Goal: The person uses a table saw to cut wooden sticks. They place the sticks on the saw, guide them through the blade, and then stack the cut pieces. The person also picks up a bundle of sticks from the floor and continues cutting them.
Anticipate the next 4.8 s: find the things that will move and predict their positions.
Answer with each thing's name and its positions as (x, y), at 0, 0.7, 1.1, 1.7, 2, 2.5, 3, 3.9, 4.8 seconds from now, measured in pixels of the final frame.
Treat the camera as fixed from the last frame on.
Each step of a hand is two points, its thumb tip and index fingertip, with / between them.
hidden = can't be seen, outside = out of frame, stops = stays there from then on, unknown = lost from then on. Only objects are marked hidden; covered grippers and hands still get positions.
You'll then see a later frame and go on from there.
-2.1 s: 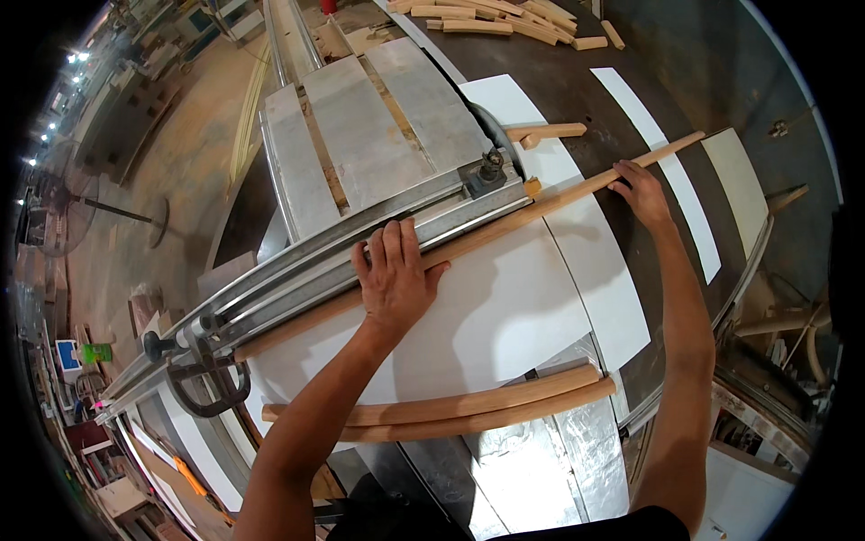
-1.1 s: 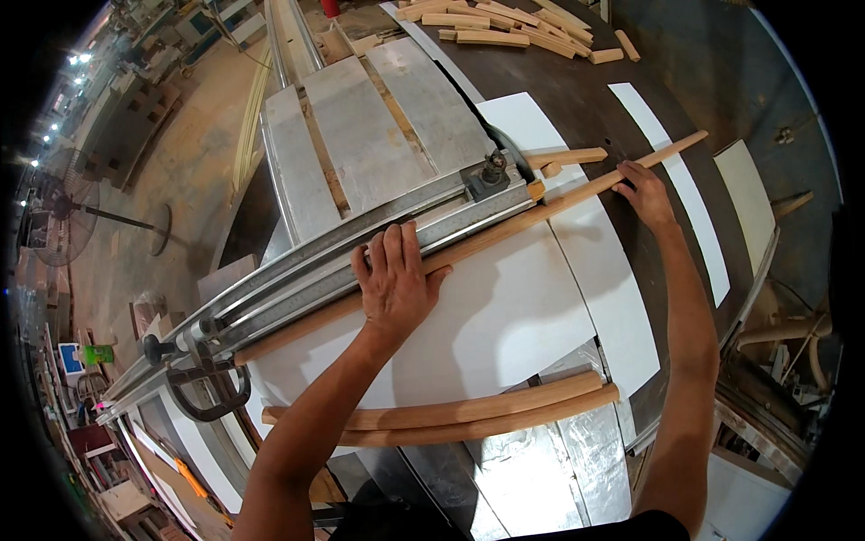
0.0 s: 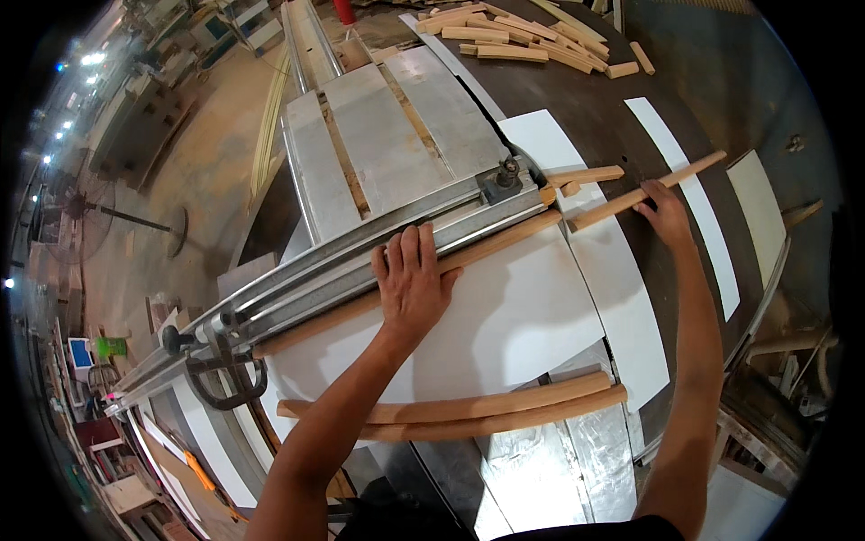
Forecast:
wooden stick: (422, 275) (404, 288) (391, 291) (436, 413) (386, 436) stops
shorter wooden stick: (649, 191) (671, 247) (673, 267) (694, 346) (646, 473) (602, 509) outside (452, 309) (435, 274)
sliding saw table with metal fence: (409, 235) (409, 238) (391, 238) stops
left hand: (456, 272)/(426, 225) (457, 270)/(432, 224) (429, 309)/(424, 266) (454, 425)/(449, 390) outside outside unknown
right hand: (639, 207)/(645, 184) (655, 267)/(662, 242) (657, 290)/(669, 258) (689, 364)/(710, 319) (653, 414)/(681, 360) (615, 441)/(648, 379) (605, 450)/(637, 385) (443, 321)/(463, 293) (473, 253)/(474, 257)

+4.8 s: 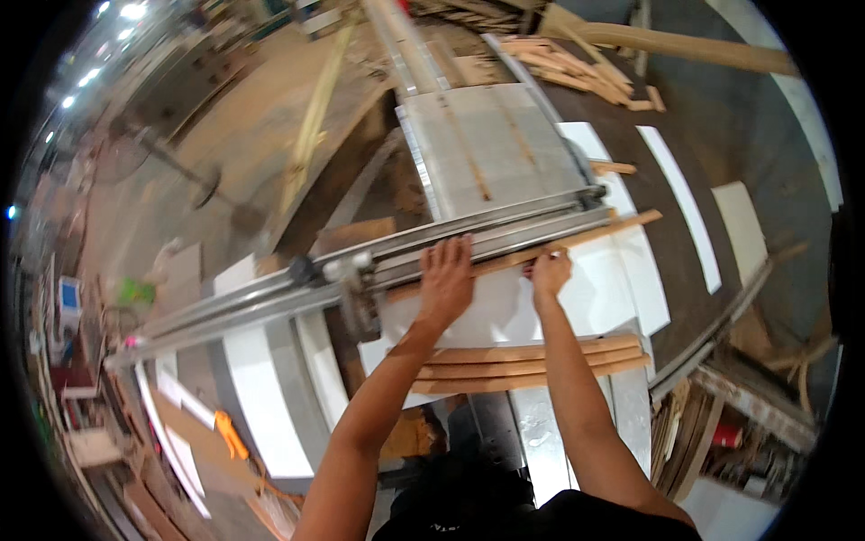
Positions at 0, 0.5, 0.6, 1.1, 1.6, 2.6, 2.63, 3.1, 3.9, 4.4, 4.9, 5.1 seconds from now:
shorter wooden stick: (524, 254) (518, 255) (524, 253) (527, 252) (528, 250) (512, 250) (506, 251) (497, 253) (505, 280) hidden hidden hidden
bunch of cut wooden sticks: (514, 368) (514, 368) (514, 368) (514, 368) (514, 368) (514, 368) (514, 368) (514, 368) (514, 368) (548, 439) (575, 521) outside
sliding saw table with metal fence: (480, 230) (480, 230) (480, 230) (480, 231) (484, 223) (486, 217) (480, 217) (477, 222) (505, 238) stops
left hand: (470, 277)/(465, 236) (481, 275)/(464, 237) (479, 276)/(462, 237) (473, 276)/(456, 238) (471, 274)/(455, 236) (468, 272)/(451, 236) (467, 272)/(449, 236) (468, 270)/(453, 236) (484, 305)/(469, 261) (498, 430)/(517, 395) (503, 491)/(533, 470) (522, 523)/(552, 505)
right hand: (546, 246)/(545, 250) (539, 247)/(541, 252) (554, 244)/(559, 245) (565, 237)/(569, 242) (561, 235)/(574, 237) (557, 229)/(571, 232) (555, 228)/(570, 230) (557, 227)/(563, 233) (583, 275)/(589, 278) (554, 462)/(564, 456) (507, 522)/(517, 515) outside

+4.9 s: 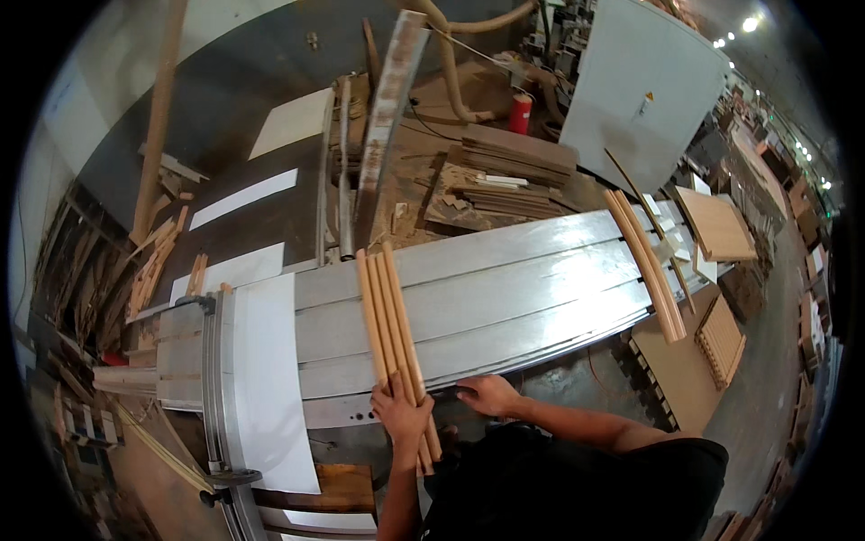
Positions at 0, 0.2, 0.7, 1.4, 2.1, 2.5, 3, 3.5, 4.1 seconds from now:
bunch of cut wooden sticks: (395, 349) (448, 333) (546, 302) (550, 304) (548, 306) (552, 305) (595, 293) (607, 279) (601, 275)
left hand: (427, 399)/(397, 374) (482, 374)/(453, 348) (569, 338)/(553, 311) (561, 370)/(556, 372) (550, 385)/(537, 375) (544, 314)/(533, 296) (591, 300)/(582, 289) (606, 283)/(597, 274) (597, 279)/(592, 265)
right hand: (461, 396)/(460, 383) (516, 388)/(514, 376) (572, 363)/(571, 355) (590, 366)/(586, 368) (573, 381)/(576, 374) (590, 400)/(574, 396) (642, 375)/(626, 373) (661, 360)/(646, 356) (666, 349)/(650, 343)

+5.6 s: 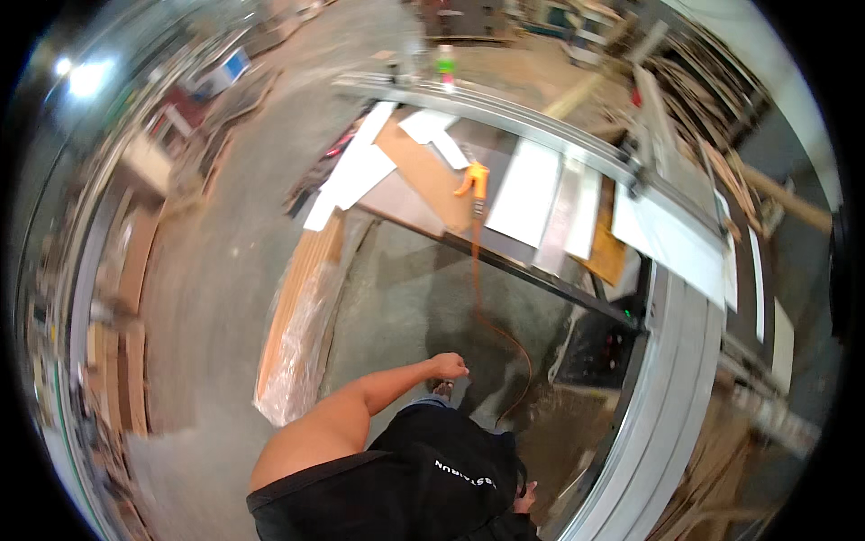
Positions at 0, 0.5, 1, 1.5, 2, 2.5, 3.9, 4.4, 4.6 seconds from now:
long wooden stick: hidden hidden hidden hidden hidden hidden (266, 322) (280, 294) (255, 284)
left hand: (469, 374)/(462, 373) (376, 392)/(374, 397) (337, 403)/(342, 409) (295, 409)/(302, 411) (269, 388)/(275, 390) (281, 378)/(278, 383) (259, 385)/(252, 390) (234, 451)/(226, 453) (220, 481)/(212, 482)
right hand: (538, 481)/(522, 487) (542, 374)/(535, 380) (478, 348)/(475, 350) (379, 297)/(388, 307) (309, 282)/(320, 290) (333, 344)/(344, 348) (334, 348)/(342, 349) (326, 317)/(336, 323) (267, 279)/(274, 293)

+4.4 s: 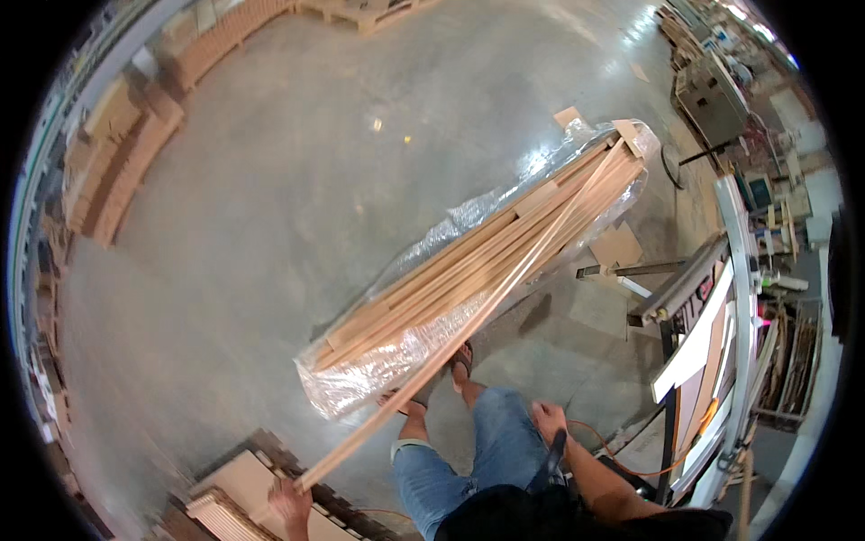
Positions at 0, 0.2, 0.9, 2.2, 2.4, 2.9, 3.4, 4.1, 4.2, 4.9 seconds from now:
long wooden stick: (484, 311) (511, 327) (429, 370) outside outside (684, 508) (693, 488) (700, 474) (693, 473) (702, 470)
metal flip stop: (730, 457) (730, 457) (730, 457) (730, 457) (730, 457) (730, 457) (730, 457) (730, 457) (730, 457) (747, 441)
left hand: (304, 484)/(292, 485) outside/(277, 537) (245, 540)/outside (458, 485)/(455, 486) (552, 492)/(554, 492) (677, 460)/(685, 455) (703, 352)/(711, 345) (707, 457)/(714, 447) (711, 461)/(717, 451) (723, 465)/(739, 450)
right hand: (537, 405)/(536, 412) (524, 327)/(505, 336) (422, 379)/(423, 377) outside outside (687, 536)/(685, 532) outside (694, 493)/(692, 498) (691, 493)/(691, 493) (696, 485)/(697, 483)

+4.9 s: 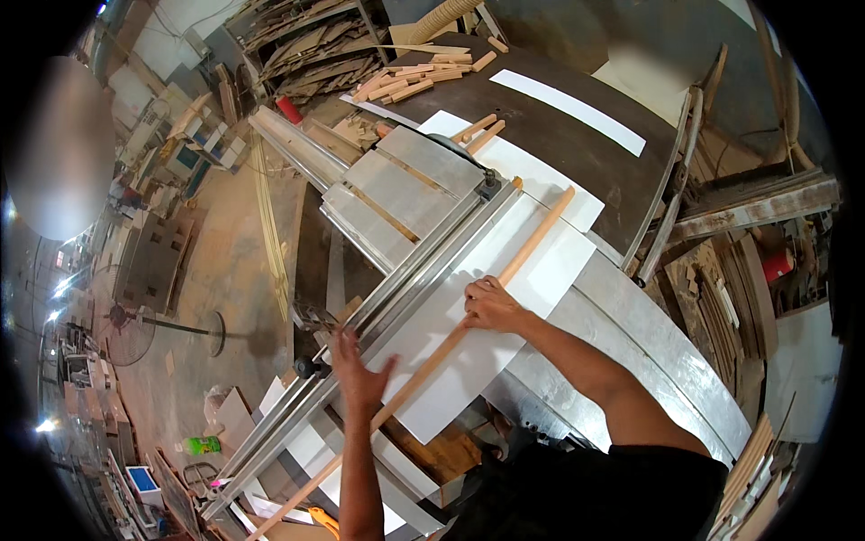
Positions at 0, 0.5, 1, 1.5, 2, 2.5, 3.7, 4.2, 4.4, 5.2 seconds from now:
long wooden stick: (426, 369) (413, 337) (407, 331) (407, 327) (405, 333) (409, 345) (403, 334) (399, 333) (399, 331) (400, 324)
left hand: (387, 355)/(344, 326) (402, 364)/(379, 333) (413, 338)/(381, 311) (416, 332)/(381, 312) (440, 356)/(417, 333) (435, 344)/(414, 331) (421, 324)/(393, 299) (418, 322)/(389, 299) stops
right hand: (466, 330)/(468, 308) (480, 245)/(507, 224) (465, 260)/(488, 237) (476, 251)/(504, 233) (499, 256)/(527, 235) (531, 200)/(540, 198) (489, 237)/(506, 229) (486, 232)/(505, 222) (484, 233)/(504, 222) (477, 232)/(496, 221)

